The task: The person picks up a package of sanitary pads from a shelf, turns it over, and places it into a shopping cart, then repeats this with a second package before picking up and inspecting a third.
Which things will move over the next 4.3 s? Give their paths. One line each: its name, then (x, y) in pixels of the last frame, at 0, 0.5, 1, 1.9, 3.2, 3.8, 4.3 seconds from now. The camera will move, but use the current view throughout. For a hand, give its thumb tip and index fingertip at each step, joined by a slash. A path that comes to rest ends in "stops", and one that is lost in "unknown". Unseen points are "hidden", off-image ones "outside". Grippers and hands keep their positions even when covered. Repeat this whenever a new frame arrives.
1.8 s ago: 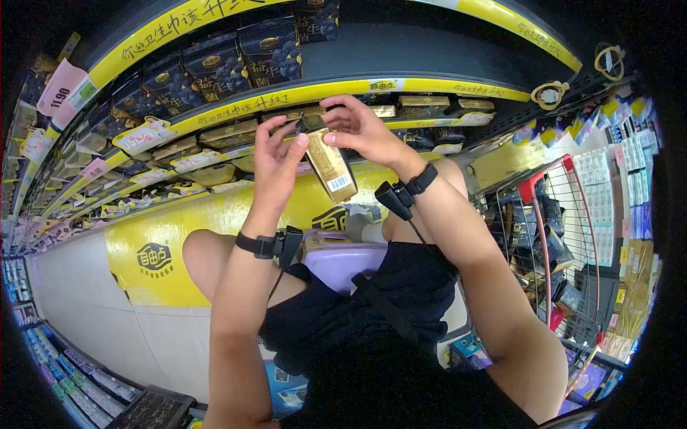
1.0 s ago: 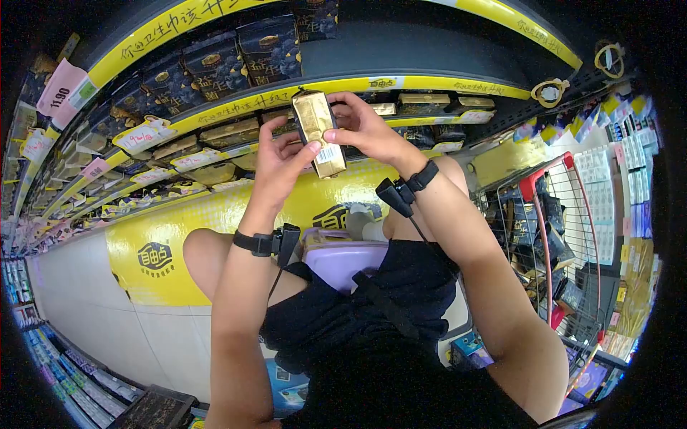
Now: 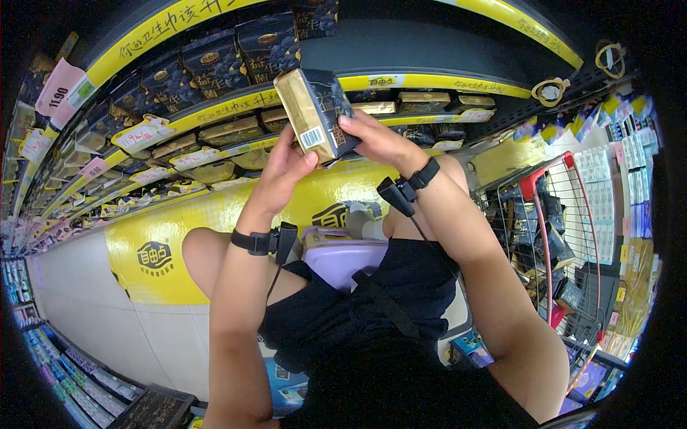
navy and gold sanitary pad package: (315, 115) (305, 113) (324, 132) (323, 149) (434, 143) (612, 177) (579, 311)
left hand: (316, 148)/(310, 118) (297, 130)/(288, 113) (317, 143)/(295, 112) (332, 166)/(320, 137) (349, 146)/(372, 134) (570, 126)/(549, 105) (537, 228)/(534, 217)
right hand: (336, 116)/(317, 118) (337, 106)/(320, 103) (320, 146)/(315, 111) (315, 153)/(311, 124) (392, 76)/(386, 78) (421, 89)/(404, 93) (447, 132)/(432, 135)

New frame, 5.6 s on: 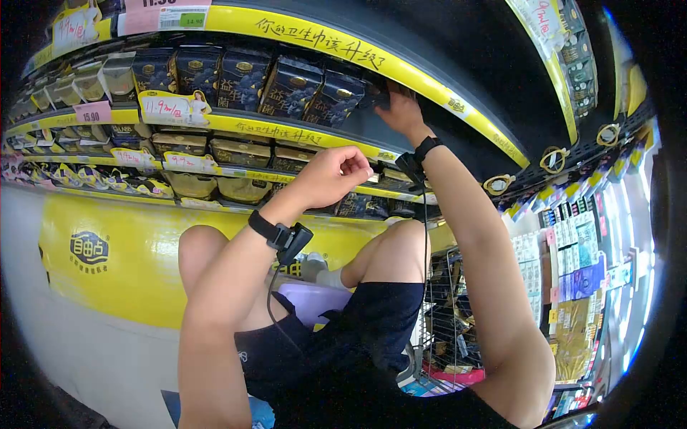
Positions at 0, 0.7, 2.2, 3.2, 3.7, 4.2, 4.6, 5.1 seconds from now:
navy and gold sanitary pad package: (372, 97) (370, 118) (386, 174) (382, 185) (381, 187) (380, 189) (380, 190) (376, 175)
left hand: (370, 173)/(365, 174) (388, 193)/(381, 191) (374, 179)/(364, 176) (369, 171)/(373, 180) (365, 172)/(373, 183) (368, 172)/(373, 183) (368, 173)/(371, 183) (356, 154)/(370, 165)
right hand: (375, 107)/(388, 78) (368, 134)/(373, 102) (380, 157)/(380, 142) (378, 165)/(370, 153) (379, 167)/(370, 157) (378, 170)/(368, 158) (378, 171)/(370, 158) (379, 166)/(359, 159)

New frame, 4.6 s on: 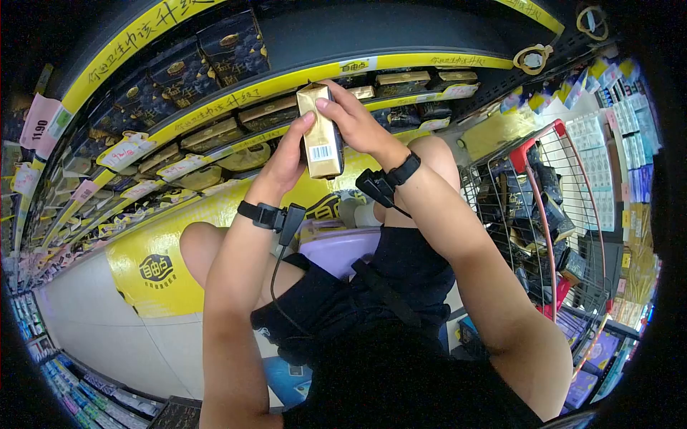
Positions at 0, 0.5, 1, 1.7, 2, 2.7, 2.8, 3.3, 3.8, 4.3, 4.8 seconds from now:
navy and gold sanitary pad package: (320, 131) (301, 116) (309, 99) (313, 99) (317, 98) (315, 95) (313, 96) (319, 111) (310, 94) (319, 106) (318, 87)
left hand: (307, 110)/(330, 115) (277, 97)/(312, 96) (284, 99)/(276, 88) (305, 104)/(283, 90) (294, 101)/(290, 90) (283, 99)/(278, 88) (279, 101)/(282, 92) (331, 124)/(306, 95) (275, 103)/(278, 88) (297, 111)/(297, 90) (286, 98)/(281, 85)
right hand: (316, 102)/(313, 87) (311, 98)/(301, 94) (336, 77)/(322, 75) (331, 79)/(323, 85) (329, 80)/(319, 82) (347, 75)/(339, 65) (340, 81)/(336, 68) (318, 98)/(312, 88) (340, 87)/(334, 68) (320, 100)/(314, 90) (357, 71)/(338, 64)

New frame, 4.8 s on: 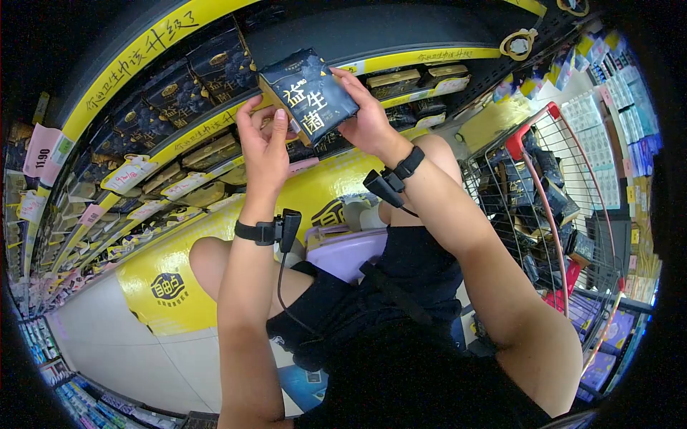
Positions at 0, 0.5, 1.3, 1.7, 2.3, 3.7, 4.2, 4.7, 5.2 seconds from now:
navy and gold sanitary pad package: (308, 97) (306, 99) (291, 102) (296, 104) (298, 118) (303, 124) (301, 112) (383, 133) (536, 128)
left hand: (278, 110)/(272, 98) (288, 118)/(272, 101) (269, 116)/(266, 100) (266, 121)/(263, 104) (307, 122)/(276, 100) (315, 121)/(302, 109) (266, 117)/(266, 107) (293, 142)/(330, 120) (462, 84)/(440, 72)
right hand: (345, 77)/(325, 72) (319, 97)/(297, 100) (330, 90)/(315, 83) (328, 98)/(317, 87) (310, 121)/(303, 99) (305, 117)/(306, 97) (320, 94)/(314, 87) (339, 101)/(345, 106) (356, 106)/(357, 98)

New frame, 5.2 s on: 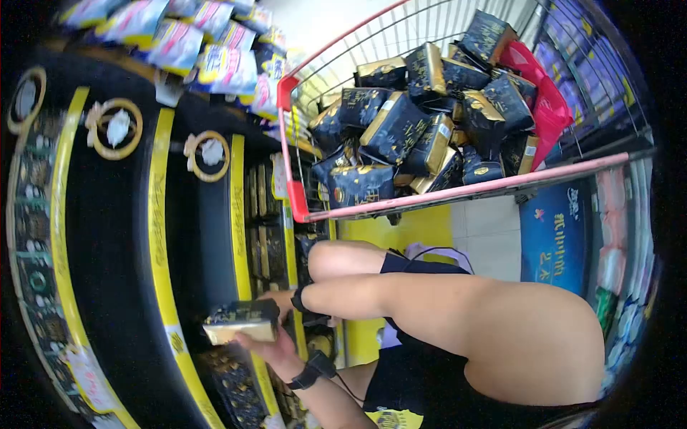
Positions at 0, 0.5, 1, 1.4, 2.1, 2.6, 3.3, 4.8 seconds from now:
navy and gold sanitary pad package: (243, 322) (491, 81) hidden hidden hidden hidden hidden hidden
navy and gold sanitary pad package: hidden hidden hidden (201, 321) (194, 293) (201, 291) (220, 300) (326, 372)
left hand: (232, 336)/(234, 309) (355, 306)/(335, 291) (230, 325)/(209, 319) (213, 315)/(195, 320) (205, 292)/(189, 301) (203, 288)/(194, 289) (237, 305)/(200, 291) (354, 385)/(326, 385)
right hand: (267, 327)/(265, 317) (278, 320)/(279, 312) (281, 348)/(285, 336) (290, 359)/(289, 353) (290, 336)/(288, 331) (294, 335)/(292, 329) (306, 340)/(303, 327) (316, 366)/(305, 355)

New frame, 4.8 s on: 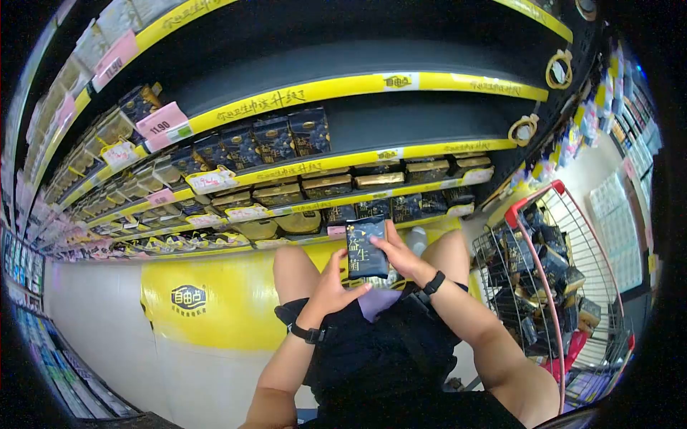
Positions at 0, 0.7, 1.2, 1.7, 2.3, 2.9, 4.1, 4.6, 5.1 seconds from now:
navy and gold sanitary pad package: (367, 249) (379, 232) (382, 231) (381, 231) (386, 232) (383, 239) (386, 235) (447, 205) (531, 196)
left hand: (368, 284)/(349, 251) (371, 238)/(372, 230) (371, 233)/(371, 226) (373, 234)/(370, 226) (370, 234)/(365, 225) (383, 247)/(378, 234) (372, 240)/(371, 240) (375, 244)/(375, 244) (377, 245)/(378, 244)
right hand: (372, 237)/(371, 222) (391, 227)/(383, 219) (390, 229)/(379, 229) (389, 228)/(377, 231) (393, 225)/(386, 225) (385, 234)/(381, 233) (390, 235)/(382, 235) (451, 226)/(444, 213) (499, 211)/(481, 210)

